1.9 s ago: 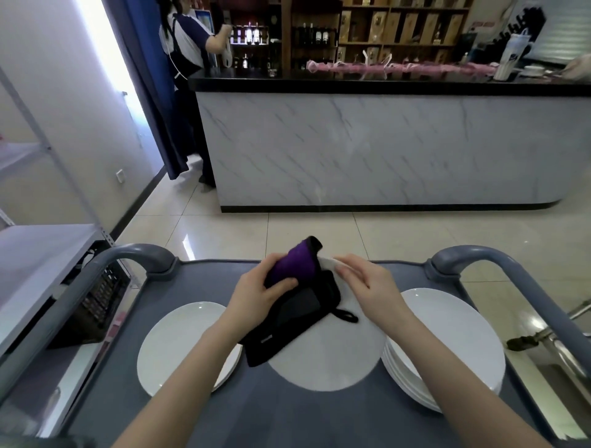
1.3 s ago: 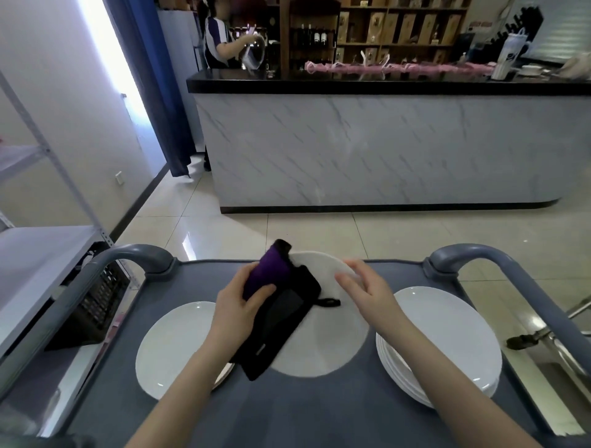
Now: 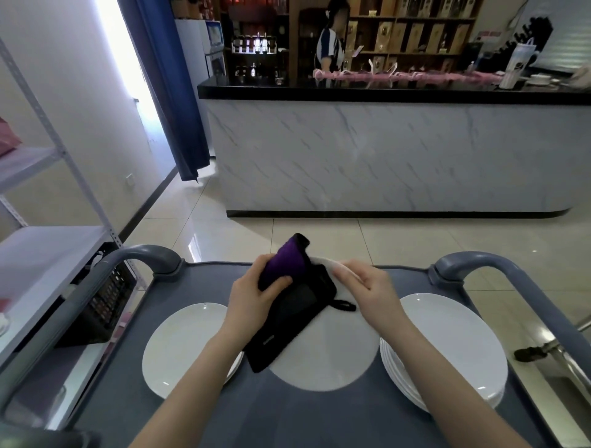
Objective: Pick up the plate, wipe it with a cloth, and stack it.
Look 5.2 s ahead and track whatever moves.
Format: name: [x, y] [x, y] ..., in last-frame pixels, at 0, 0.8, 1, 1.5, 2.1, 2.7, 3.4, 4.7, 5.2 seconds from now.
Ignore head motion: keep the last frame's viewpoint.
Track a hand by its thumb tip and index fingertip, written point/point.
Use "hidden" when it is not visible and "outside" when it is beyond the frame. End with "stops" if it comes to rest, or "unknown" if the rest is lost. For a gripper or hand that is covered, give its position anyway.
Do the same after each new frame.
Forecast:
white round plate: [319, 324] [313, 319] [309, 291] [323, 333] [316, 297] [310, 293] [324, 322] [318, 281] [321, 322]
purple and black cloth: [288, 301] [279, 300] [272, 295] [288, 311] [282, 315] [275, 303] [291, 296] [290, 312] [279, 315]
left hand: [287, 275]/[283, 260] [284, 280]/[284, 266] [260, 264]/[257, 258] [291, 294]/[291, 274] [270, 286]/[267, 279] [262, 275]/[262, 270] [292, 271]/[290, 256] [274, 285]/[270, 281] [273, 286]/[273, 272]
right hand: [336, 265]/[328, 275] [330, 266]/[330, 282] [355, 257]/[359, 285] [330, 274]/[331, 289] [365, 274]/[355, 284] [356, 259]/[358, 286] [339, 260]/[348, 283] [363, 262]/[354, 280] [343, 266]/[363, 289]

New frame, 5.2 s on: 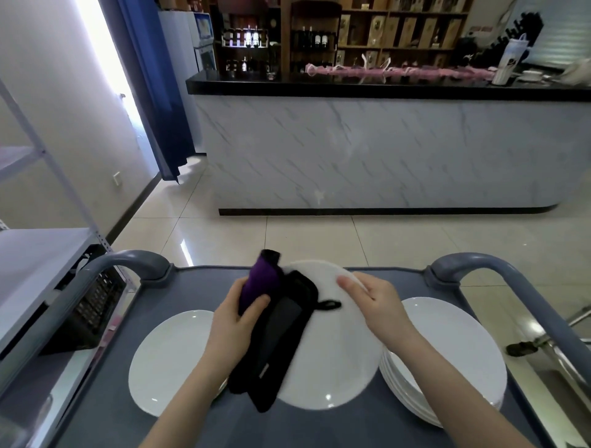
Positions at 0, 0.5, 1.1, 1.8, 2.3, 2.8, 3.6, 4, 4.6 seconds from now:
white round plate: [317, 334] [326, 306] [306, 314] [295, 309] [301, 310] [309, 312] [313, 318] [339, 294] [262, 308]
purple and black cloth: [272, 328] [244, 328] [261, 333] [239, 332] [268, 285] [291, 290] [298, 294] [306, 345] [289, 354]
left hand: [265, 296]/[265, 282] [226, 293]/[236, 301] [272, 303]/[273, 307] [258, 315]/[248, 295] [279, 303]/[272, 272] [297, 295]/[296, 264] [297, 300]/[308, 270] [295, 345]/[305, 318] [212, 316]/[216, 303]
right hand: [339, 275]/[360, 299] [345, 276]/[344, 284] [314, 324]/[311, 312] [330, 310]/[327, 285] [323, 310]/[325, 282] [321, 308]/[322, 275] [330, 315]/[330, 281] [355, 301]/[358, 264] [286, 341]/[251, 338]

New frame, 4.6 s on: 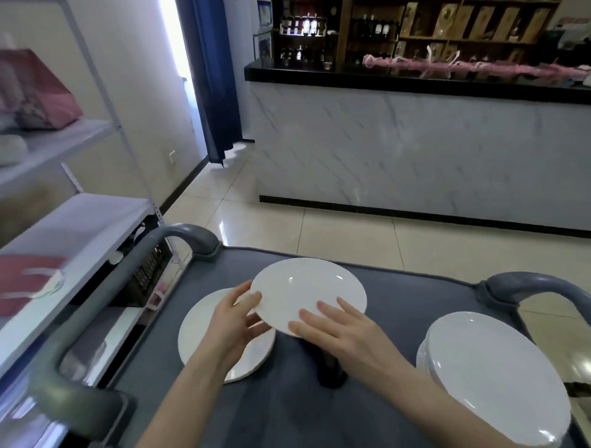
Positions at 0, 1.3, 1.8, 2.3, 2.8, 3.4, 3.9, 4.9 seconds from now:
white round plate: [308, 297] [230, 331] [227, 332] stops
white round plate: [498, 377] [498, 377] [498, 377] [498, 377] [474, 374] [459, 367] [390, 331] [395, 345]
purple and black cloth: [330, 368] [330, 368] [330, 368] [330, 368] [330, 368] [330, 368] [330, 368] [325, 350]
left hand: [261, 296]/[264, 284] [187, 340]/[190, 315] [189, 339]/[184, 320] [308, 313]/[314, 304] [446, 355]/[440, 334] [423, 356]/[420, 333] [349, 327]/[353, 307] [327, 339]/[313, 324]
right hand: [331, 332]/[298, 323] [276, 343]/[264, 319] [271, 338]/[260, 323] [378, 328]/[371, 313] [534, 391]/[552, 365] [529, 381]/[533, 362] [448, 339]/[449, 315] [442, 344]/[445, 321]

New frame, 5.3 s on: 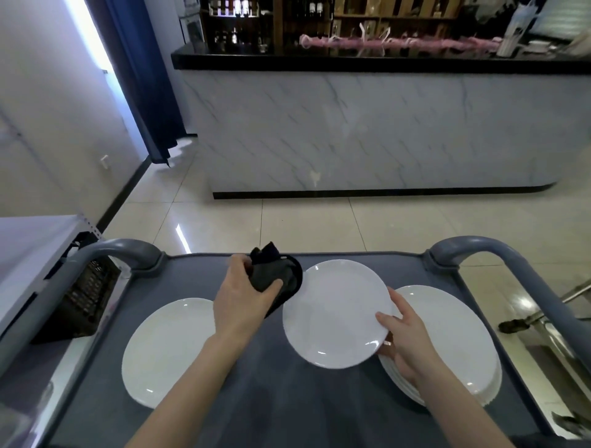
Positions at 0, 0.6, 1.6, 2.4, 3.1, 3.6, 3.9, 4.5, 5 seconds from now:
white round plate: [338, 313] [312, 290] [296, 304] [322, 308] [323, 315] [333, 321] [329, 273] [326, 320] [323, 317]
purple and black cloth: [272, 275] [319, 299] [311, 270] [282, 306] [269, 315] [287, 311] [301, 320] [284, 307] [276, 321]
left hand: [280, 280]/[256, 264] [337, 342]/[352, 299] [324, 293]/[336, 251] [257, 282]/[270, 286] [289, 285]/[285, 268] [299, 278]/[291, 264] [284, 278]/[282, 277] [292, 271]/[282, 262] [284, 291]/[277, 278]
right hand: [376, 314]/[377, 289] [354, 294]/[353, 266] [342, 297]/[340, 265] [374, 308]/[373, 275] [367, 297]/[356, 265] [354, 274]/[342, 264] [389, 265]/[393, 251] [359, 275]/[352, 262] [359, 276]/[355, 262]

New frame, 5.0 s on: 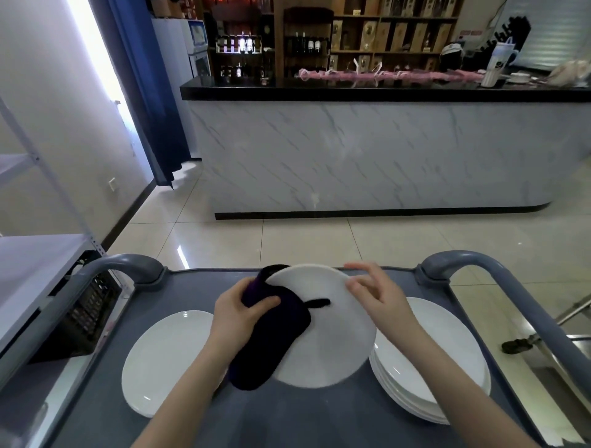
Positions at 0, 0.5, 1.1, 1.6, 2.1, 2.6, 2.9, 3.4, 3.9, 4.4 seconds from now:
white round plate: [316, 325] [311, 336] [329, 347] [317, 307] [320, 325] [314, 330] [318, 298] [332, 334] [314, 284] [310, 336]
purple and black cloth: [270, 326] [269, 324] [278, 332] [282, 328] [273, 316] [270, 316] [289, 336] [285, 314] [287, 328] [266, 317]
left hand: [278, 298]/[271, 286] [271, 290]/[268, 286] [296, 313]/[293, 292] [271, 288]/[270, 290] [288, 290]/[282, 276] [275, 281]/[271, 276] [274, 293]/[272, 295] [304, 290]/[297, 271] [272, 287]/[271, 286] [285, 292]/[282, 275]
right hand: [346, 283]/[342, 269] [332, 281]/[322, 277] [322, 285]/[317, 286] [371, 274]/[360, 272] [326, 273]/[324, 264] [341, 274]/[329, 274] [380, 275]/[369, 274] [330, 267]/[326, 272] [377, 265]/[364, 273] [307, 278]/[308, 283]

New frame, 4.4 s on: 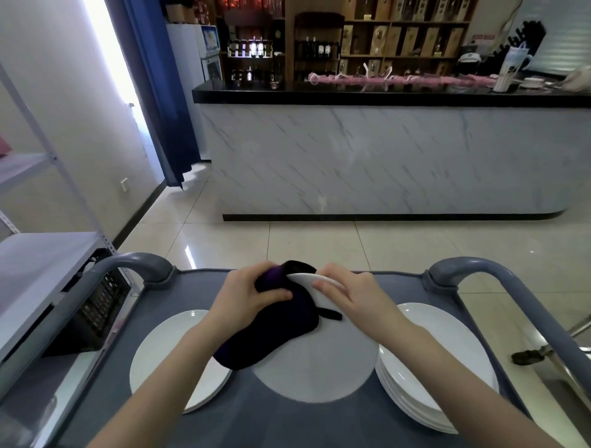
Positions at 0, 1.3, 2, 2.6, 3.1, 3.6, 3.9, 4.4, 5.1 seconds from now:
white round plate: [315, 338] [317, 301] [321, 331] [307, 293] [320, 338] [317, 325] [303, 320] [305, 321] [303, 327]
purple and black cloth: [272, 318] [278, 311] [266, 322] [282, 330] [273, 333] [277, 333] [274, 320] [285, 333] [286, 348]
left hand: [292, 293]/[289, 276] [271, 272]/[267, 271] [280, 293]/[277, 284] [263, 296]/[264, 294] [279, 300]/[274, 288] [285, 308]/[277, 292] [288, 318]/[281, 301] [282, 341]/[288, 319] [294, 363]/[296, 339]
right hand: [313, 280]/[315, 285] [358, 255]/[350, 265] [312, 276]/[315, 275] [359, 259]/[355, 285] [334, 278]/[334, 293] [332, 279]/[339, 282] [324, 278]/[319, 301] [326, 316]/[320, 315] [323, 319]/[327, 318]

